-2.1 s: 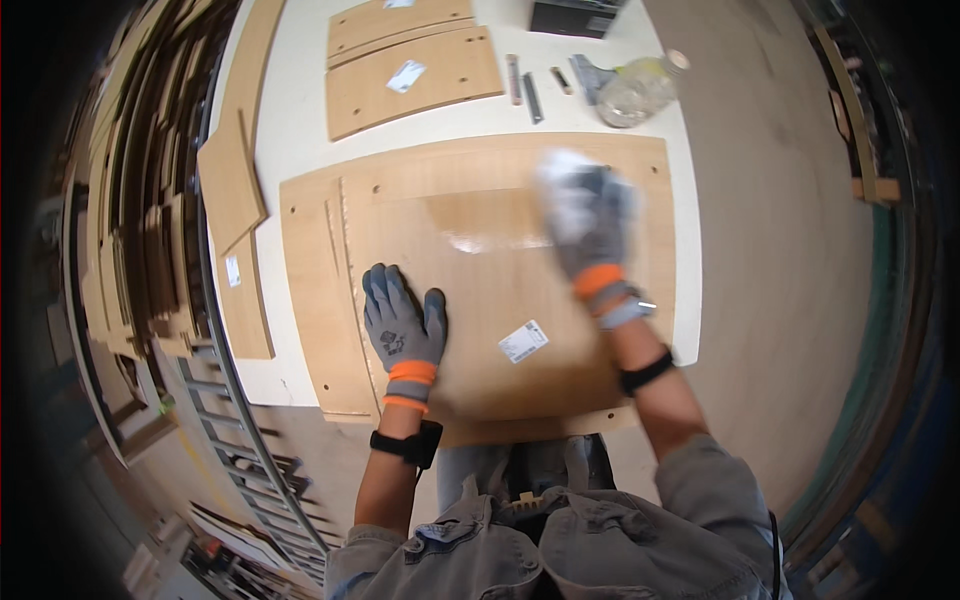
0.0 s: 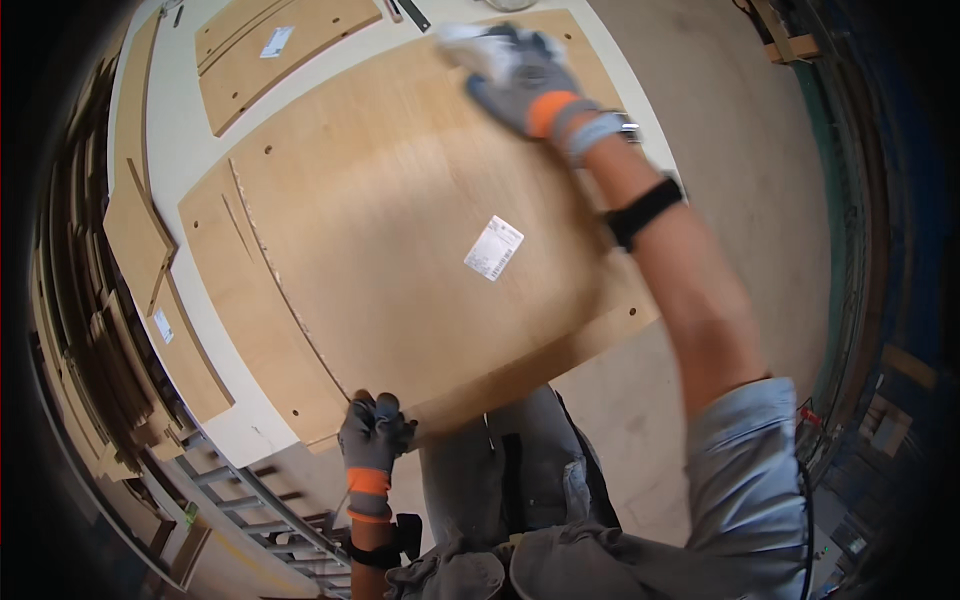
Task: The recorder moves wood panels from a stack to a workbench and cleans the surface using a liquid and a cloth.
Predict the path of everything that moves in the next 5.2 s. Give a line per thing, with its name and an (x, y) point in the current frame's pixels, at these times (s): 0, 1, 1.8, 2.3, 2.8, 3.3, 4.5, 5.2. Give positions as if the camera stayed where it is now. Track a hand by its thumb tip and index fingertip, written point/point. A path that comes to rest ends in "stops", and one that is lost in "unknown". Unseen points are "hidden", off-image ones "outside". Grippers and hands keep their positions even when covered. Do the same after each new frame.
white wiping cloth: (483, 49) (350, 301) (545, 291) (617, 271) (630, 253) (607, 211) (720, 300) (731, 326)
square light wood panel with label: (420, 240) (439, 252) (430, 251) (436, 254) (446, 252) (445, 242) (430, 259) (551, 201)
left hand: (387, 399)/(381, 417) (386, 391)/(391, 396) (384, 363)/(392, 382) (378, 367)/(383, 381) (362, 367)/(370, 385) (355, 301)/(300, 306) (509, 358)/(518, 313) (343, 194)/(356, 113)
right hand: (466, 80)/(454, 49) (381, 345)/(352, 297) (523, 333)/(538, 287) (571, 308)/(592, 269) (602, 293)/(614, 252) (597, 256)/(610, 212) (755, 294)/(733, 277) (768, 329)/(749, 296)

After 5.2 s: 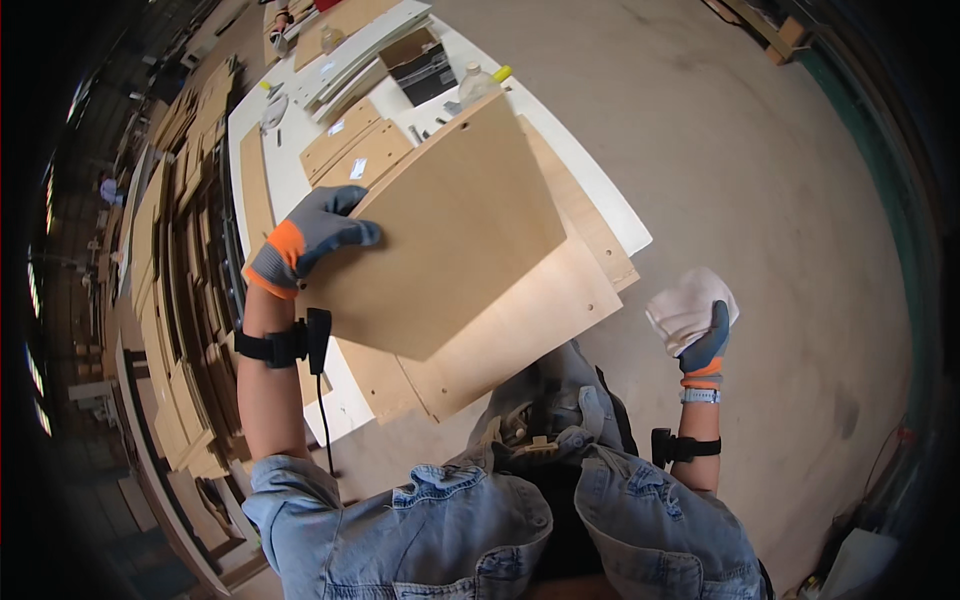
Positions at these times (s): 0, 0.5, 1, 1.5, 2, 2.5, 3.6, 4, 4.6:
white wiping cloth: (689, 309) (682, 261) (420, 204) (414, 188) (372, 263) (540, 249) (413, 214) (449, 201) (503, 168)
square light wood panel with label: (442, 232) (477, 264) (457, 276) (437, 277) (441, 275) (454, 277) (464, 265) (451, 271) (452, 261)
left hand: (374, 235)/(380, 217) (423, 248)/(380, 237) (428, 318)/(391, 325) (433, 310)/(393, 317) (444, 367)/(418, 367) (426, 348)/(413, 348) (415, 333)/(386, 327) (418, 324)/(390, 314) (417, 324)/(391, 316)
right hand: (722, 301)/(705, 281) (690, 249)/(675, 239) (408, 233)/(413, 199) (410, 217)/(398, 189) (384, 295)/(370, 276) (523, 288)/(525, 258) (408, 237)/(403, 215) (448, 230)/(446, 209) (500, 202)/(503, 172)

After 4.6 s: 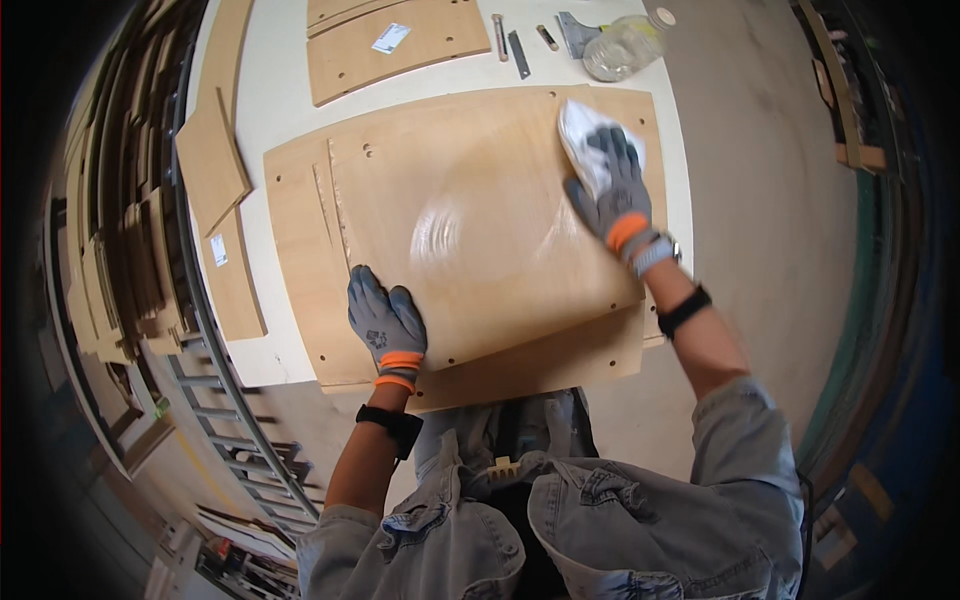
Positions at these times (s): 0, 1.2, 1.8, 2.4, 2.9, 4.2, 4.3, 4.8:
white wiping cloth: (597, 145) (601, 250) (594, 232) (577, 244) (550, 253) (508, 219) (495, 211) (484, 215)
square light wood panel with label: (477, 232) (472, 231) (459, 227) (404, 258) (366, 80) (409, 18) stops
left hand: (399, 294)/(365, 271) (393, 309)/(350, 302) (390, 318)/(350, 300) (318, 367)/(332, 350) (291, 198)/(284, 169) outside/(333, 16) outside/(356, 1) outside
right hand: (571, 186)/(591, 147) (585, 256)/(607, 256) (584, 215)/(594, 231) (580, 231)/(583, 236) (546, 245)/(562, 253) (508, 218)/(513, 216) (493, 206)/(495, 202) (482, 205)/(484, 201)

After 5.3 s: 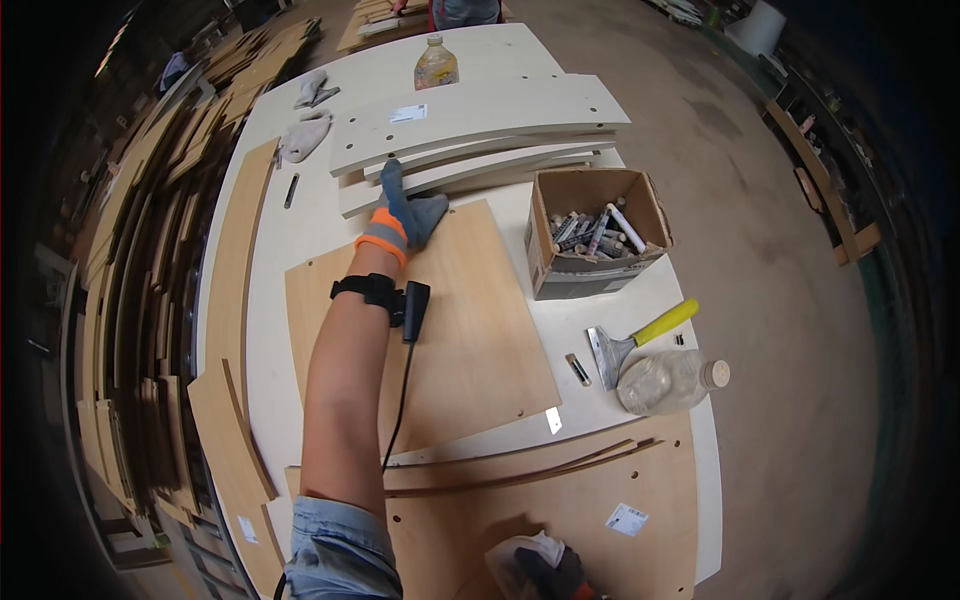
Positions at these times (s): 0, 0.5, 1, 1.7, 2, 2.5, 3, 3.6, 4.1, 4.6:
white wiping cloth: (523, 561) (526, 563) (522, 564) (537, 544) (642, 550) (471, 486) outside (418, 597) outside outside
square light wood panel with label: (427, 330) (427, 330) (423, 336) (410, 347) stops
left hand: (396, 158)/(425, 189) (432, 209)/(402, 210) (488, 288)/(461, 237) outside outside outside outside outside outside outside
right hand: (523, 554)/(520, 549) (521, 555)/(520, 551) (517, 548)/(517, 539) (547, 530)/(528, 518) (637, 562)/(633, 522) (465, 516)/(460, 470) outside outside/(400, 589) outside outside

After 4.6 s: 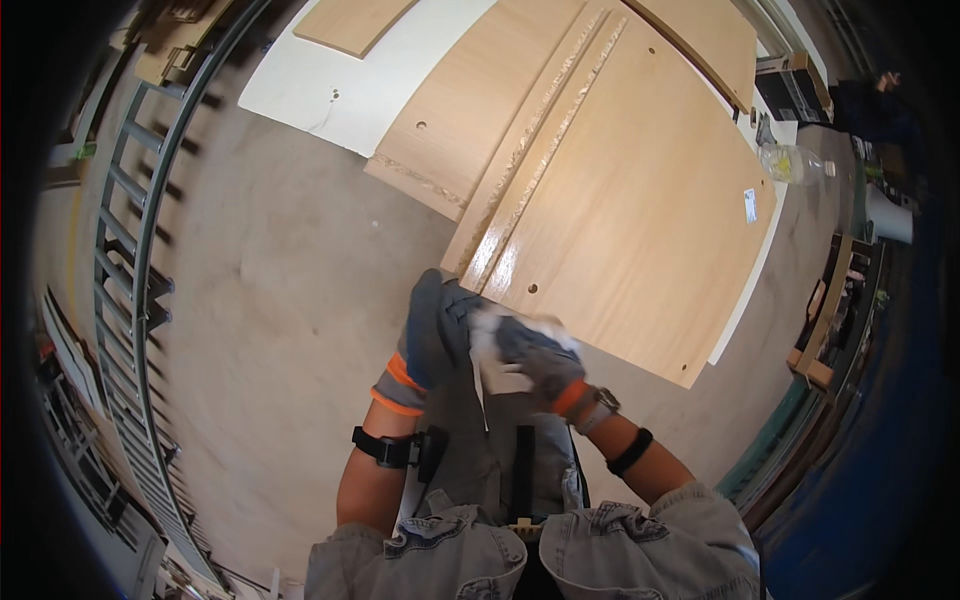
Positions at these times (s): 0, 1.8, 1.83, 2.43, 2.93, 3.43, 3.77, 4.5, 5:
white wiping cloth: (518, 349) (768, 188) (765, 187) (740, 145) (719, 98) (697, 70) (707, 95) (642, 269) (631, 225)
left hand: (466, 289)/(492, 287) (653, 261)/(674, 194) (651, 261)/(672, 194) (667, 268)/(665, 201) (580, 185)/(562, 119) (550, 175)/(541, 122) (537, 171)/(523, 118) (520, 138)/(504, 92) (525, 131)/(504, 98)
right hand: (526, 386)/(513, 354) (748, 184)/(765, 180) (748, 182)/(765, 179) (718, 135)/(739, 127) (689, 97)/(710, 83) (662, 65)/(685, 54) (672, 89)/(699, 78) (604, 302)/(629, 271) (599, 258)/(623, 224)

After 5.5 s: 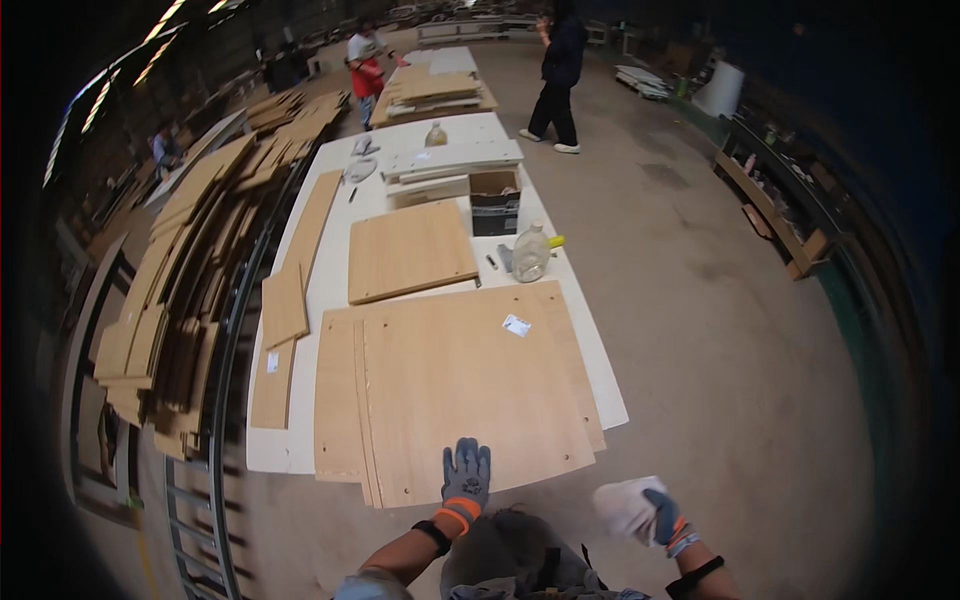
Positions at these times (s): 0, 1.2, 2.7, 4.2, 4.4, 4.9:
white wiping cloth: (630, 507) (679, 485) (632, 500) (561, 367) (529, 301) (524, 298)
square light wood panel with label: (473, 393) (469, 308) (484, 403) (455, 412) (450, 411) (465, 406)
left hand: (489, 483)/(484, 451) (430, 285)/(427, 256) (452, 329)/(428, 298) (381, 403)/(340, 390) (386, 407)/(348, 393) (372, 409)/(343, 395)
right hand: (641, 501)/(627, 493) (711, 476)/(692, 453) (671, 503)/(656, 475) (536, 371)/(564, 356) (492, 311)/(514, 298) (505, 320)/(520, 294)

